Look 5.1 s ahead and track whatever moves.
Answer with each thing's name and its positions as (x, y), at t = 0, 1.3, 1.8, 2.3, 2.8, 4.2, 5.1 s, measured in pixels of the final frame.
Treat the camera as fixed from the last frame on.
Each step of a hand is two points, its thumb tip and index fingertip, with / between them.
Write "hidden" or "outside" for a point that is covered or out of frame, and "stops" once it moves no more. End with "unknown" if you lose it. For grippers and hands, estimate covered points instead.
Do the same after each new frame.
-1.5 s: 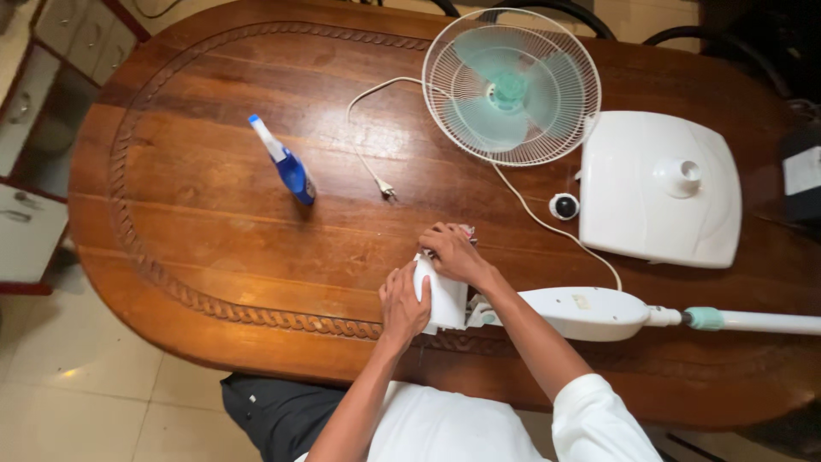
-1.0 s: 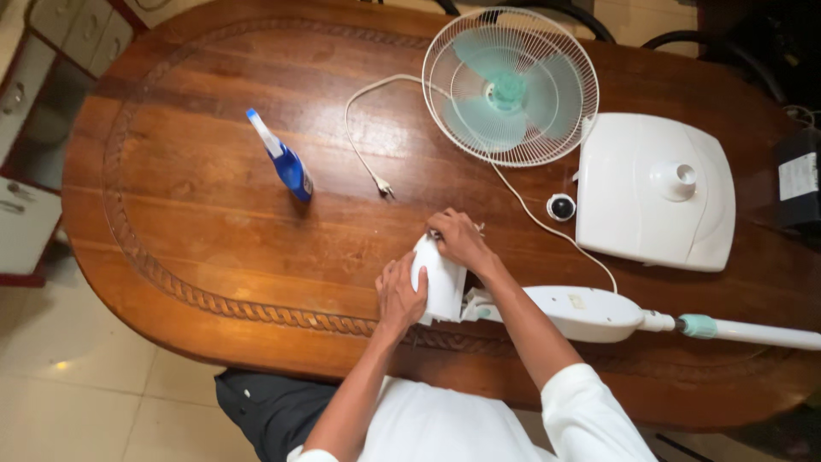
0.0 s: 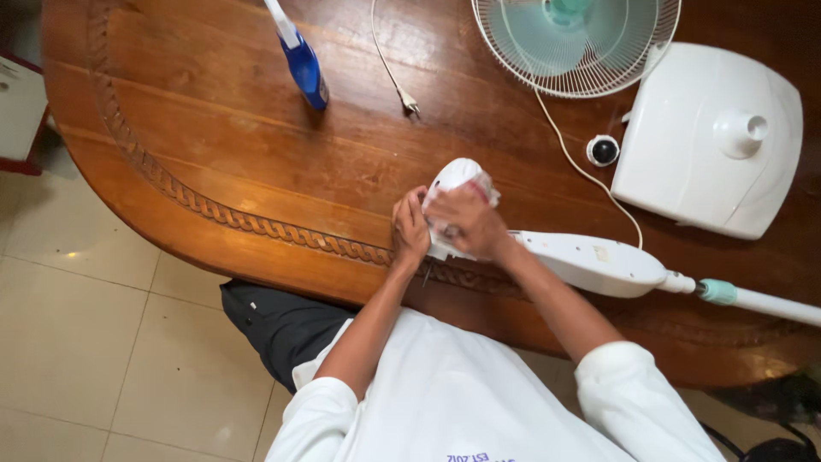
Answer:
red-striped cleaning cloth: (464, 205) (490, 200) (476, 219) (493, 194) (480, 181) (481, 219) (473, 223)
left hand: (414, 197)/(424, 191) (441, 204)/(445, 189) (439, 209)/(447, 187) (426, 198)/(433, 183) (423, 196)/(429, 182) (427, 229)/(405, 210) (418, 212)/(401, 184)
right hand: (449, 226)/(431, 204) (456, 190)/(471, 164) (443, 227)/(453, 196) (456, 191)/(462, 165) (445, 187)/(446, 160) (474, 261)/(454, 240) (451, 260)/(434, 236)

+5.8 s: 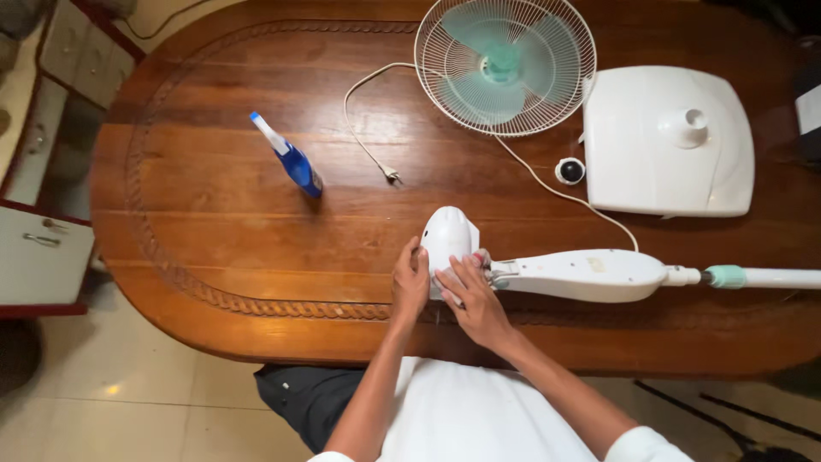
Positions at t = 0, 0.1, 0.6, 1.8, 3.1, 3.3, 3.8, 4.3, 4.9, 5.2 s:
red-striped cleaning cloth: (467, 269) (462, 264) (457, 265) (458, 264) (460, 265) (455, 237) (439, 252) (446, 268) (456, 240) (449, 263)
left hand: (422, 253)/(413, 239) (425, 256)/(418, 244) (422, 264)/(420, 260) (425, 249)/(418, 259) (412, 254)/(410, 261) (406, 260)/(402, 263) (394, 251)/(375, 239) (421, 246)/(420, 246) (401, 243)/(408, 251) (408, 249)/(414, 254)
right hand: (442, 295)/(436, 273) (437, 282)/(432, 257) (438, 283)/(430, 257) (437, 278)/(434, 244) (435, 279)/(427, 250) (427, 256)/(419, 232) (421, 272)/(417, 245) (442, 288)/(447, 246) (427, 246)/(438, 218) (429, 274)/(438, 235)

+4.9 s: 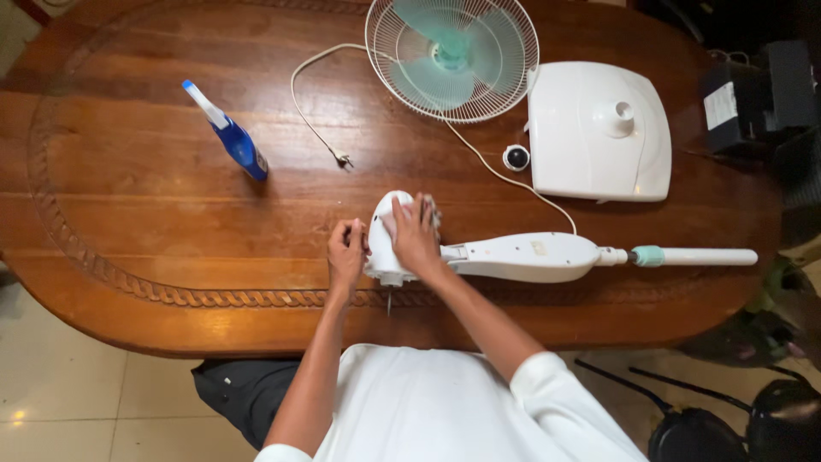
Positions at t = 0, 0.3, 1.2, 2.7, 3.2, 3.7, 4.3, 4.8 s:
red-striped cleaning cloth: (414, 219) (407, 242) (418, 234) (405, 239) (406, 243) (399, 217) (317, 205) (321, 209)
left hand: (359, 222)/(366, 230) (366, 228)/(372, 233) (423, 262)/(412, 213) (383, 240)/(375, 227) (402, 234)/(393, 224) (365, 251)/(358, 249) (326, 212)/(314, 213) (332, 235)/(338, 203)
right hand: (386, 226)/(396, 198) (388, 253)/(397, 214) (435, 221)/(413, 216) (410, 237)/(402, 243) (409, 226)/(411, 210) (397, 196)/(391, 179) (394, 234)/(389, 212) (437, 235)/(433, 220)

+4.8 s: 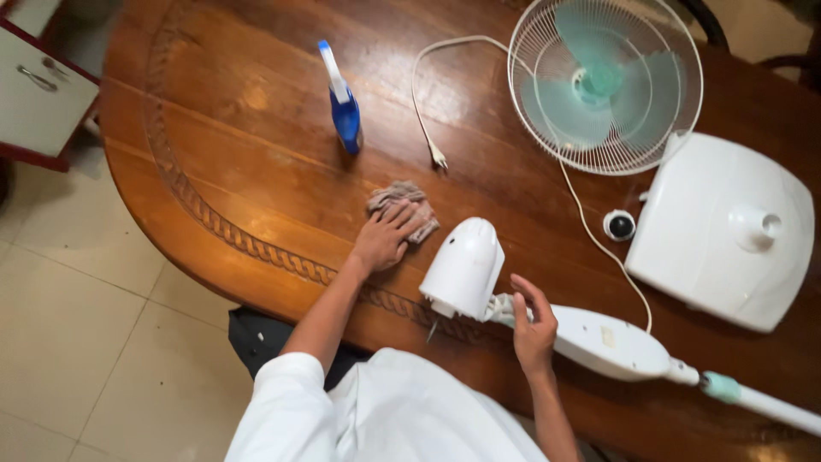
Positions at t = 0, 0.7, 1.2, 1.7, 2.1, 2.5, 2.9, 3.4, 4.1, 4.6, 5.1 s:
red-striped cleaning cloth: (403, 210) (452, 165) (330, 247) (351, 232) (390, 293) (403, 298) (388, 288) (409, 222) (418, 160) stops
left hand: (403, 239)/(421, 211) (464, 199)/(478, 171) (364, 256)/(353, 231) (370, 260)/(374, 227) (380, 318)/(401, 306) (398, 291)/(405, 284) (380, 287)/(391, 277) (414, 206)/(418, 200) (385, 226)/(401, 207) (392, 268)/(400, 268) (442, 238)/(443, 229)
right hand: (514, 296)/(515, 278) (517, 295)/(515, 279) (498, 287)/(493, 276) (507, 302)/(504, 290) (485, 315)/(483, 305) (420, 313)/(444, 290) (391, 294)/(402, 288) (412, 292)/(423, 280) (422, 297)/(429, 287) (450, 308)/(458, 299) (509, 324)/(520, 312)

